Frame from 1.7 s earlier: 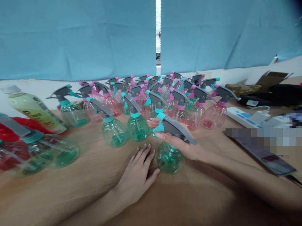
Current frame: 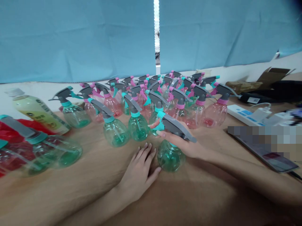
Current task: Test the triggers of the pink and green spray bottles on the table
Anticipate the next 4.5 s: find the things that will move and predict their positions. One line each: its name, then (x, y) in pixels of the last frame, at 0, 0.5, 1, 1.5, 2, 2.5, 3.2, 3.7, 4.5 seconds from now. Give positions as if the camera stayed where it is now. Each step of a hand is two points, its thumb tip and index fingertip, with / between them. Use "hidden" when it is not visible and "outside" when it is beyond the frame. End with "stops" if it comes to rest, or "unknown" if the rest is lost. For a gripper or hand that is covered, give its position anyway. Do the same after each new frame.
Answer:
green spray bottle with grey and teal trigger: (170, 148) (173, 149) (170, 148) (170, 148) (170, 148) (170, 148) (172, 149) (168, 152) (74, 185)
right hand: (159, 134)/(156, 130) (159, 133)/(166, 136) (158, 134)/(157, 129) (156, 137)/(151, 122) (157, 136)/(152, 123) (158, 136)/(153, 122) (158, 132)/(163, 138) (153, 138)/(152, 129) (46, 196)/(59, 171)

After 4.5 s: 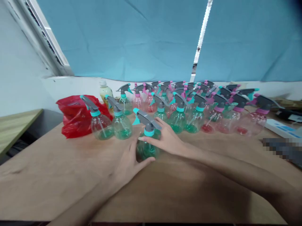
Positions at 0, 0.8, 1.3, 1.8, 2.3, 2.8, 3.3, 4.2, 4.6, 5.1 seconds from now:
green spray bottle with grey and teal trigger: (148, 141) (140, 121) (140, 117) stops
green spray bottle with grey and teal trigger: (161, 116) (161, 116) (161, 116) (161, 116) (161, 121) (181, 144) (205, 153) (202, 144) (208, 135) (206, 135)
left hand: (151, 156)/(141, 135) (141, 153)/(139, 139) (141, 153)/(139, 137) (142, 152)/(139, 136) (141, 151)/(142, 144) (189, 163)/(177, 134) (226, 172)/(211, 141) (212, 160)/(202, 133) (192, 152)/(191, 138) (189, 150)/(189, 138)
right hand: (142, 139)/(143, 128) (134, 118)/(138, 116) (138, 121)/(141, 111) (164, 99)/(166, 92) (159, 105)/(160, 102) (185, 123)/(189, 125) (246, 162)/(223, 120) (203, 129)/(200, 123) (206, 117)/(202, 122) (203, 118)/(199, 115)

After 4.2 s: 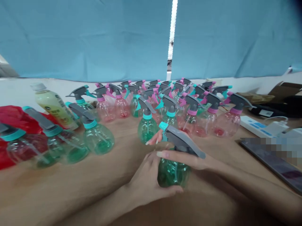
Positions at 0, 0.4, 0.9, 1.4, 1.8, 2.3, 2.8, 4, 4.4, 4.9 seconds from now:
green spray bottle with grey and teal trigger: (174, 164) (177, 151) (173, 151) (174, 152) (174, 153) (174, 153) (174, 154) (176, 151) stops
left hand: (182, 189)/(172, 150) (164, 173)/(163, 153) (161, 171)/(161, 154) (160, 170)/(161, 154) (160, 171)/(161, 156) (161, 172)/(161, 156) (161, 171)/(162, 154) (161, 171)/(163, 156) stops
right hand: (161, 157)/(159, 147) (168, 136)/(167, 140) (166, 136)/(163, 131) (166, 137)/(160, 125) (166, 138)/(160, 124) (166, 138)/(165, 135) (167, 137)/(163, 129) (169, 133)/(164, 132) (169, 135)/(165, 129) (170, 134)/(163, 125)

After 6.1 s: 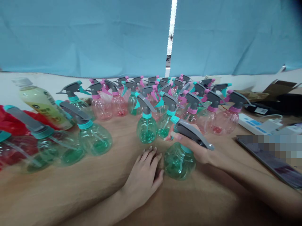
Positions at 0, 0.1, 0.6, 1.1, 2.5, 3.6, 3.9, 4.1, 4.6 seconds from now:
right hand: (172, 136)/(172, 142) (173, 136)/(173, 143) (170, 137)/(164, 124) (171, 138)/(165, 129) (170, 138)/(165, 132) (172, 136)/(166, 123) (171, 136)/(165, 123) (171, 136)/(165, 123) (171, 137)/(169, 134)

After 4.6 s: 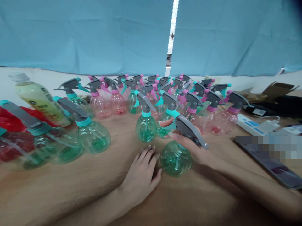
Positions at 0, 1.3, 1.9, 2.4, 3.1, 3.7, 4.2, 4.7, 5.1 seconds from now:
green spray bottle with grey and teal trigger: (176, 151) (179, 154) (179, 160) (168, 156) (122, 133) (120, 126) stops
green spray bottle with grey and teal trigger: (146, 122) (146, 122) (146, 122) (146, 122) (146, 122) (146, 122) (146, 122) (145, 123) (151, 136)
left hand: (159, 169)/(160, 157) (158, 168)/(160, 155) (158, 169)/(159, 156) (135, 180)/(139, 164) (110, 184)/(116, 169) (111, 183)/(117, 168) (120, 173)/(124, 163) (143, 163)/(146, 155) (144, 159)/(137, 146)
right hand: (170, 136)/(168, 132) (171, 136)/(168, 138) (172, 149)/(169, 129) (170, 165)/(173, 147) (116, 136)/(126, 127) (127, 140)/(134, 131) (147, 129)/(154, 118) (138, 125)/(149, 112) (143, 142)/(153, 128)

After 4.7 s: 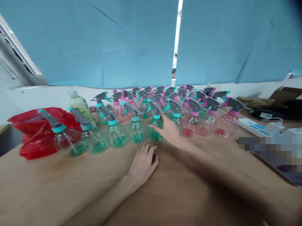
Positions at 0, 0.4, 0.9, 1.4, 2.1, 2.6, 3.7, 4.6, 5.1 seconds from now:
green spray bottle with grey and teal trigger: (156, 124) (161, 133) (166, 152) (170, 151) (183, 138) stops
left hand: (155, 156)/(157, 149) (156, 151)/(150, 140) (167, 166)/(160, 142) (173, 169)/(164, 142) (169, 166)/(167, 151) stops
right hand: (151, 125)/(159, 115) (155, 137)/(163, 127) (158, 148)/(165, 138) (160, 135)/(157, 131) (177, 125)/(175, 122) (177, 126)/(173, 121) (177, 127)/(173, 120) (177, 122)/(177, 127) (176, 125)/(175, 122)

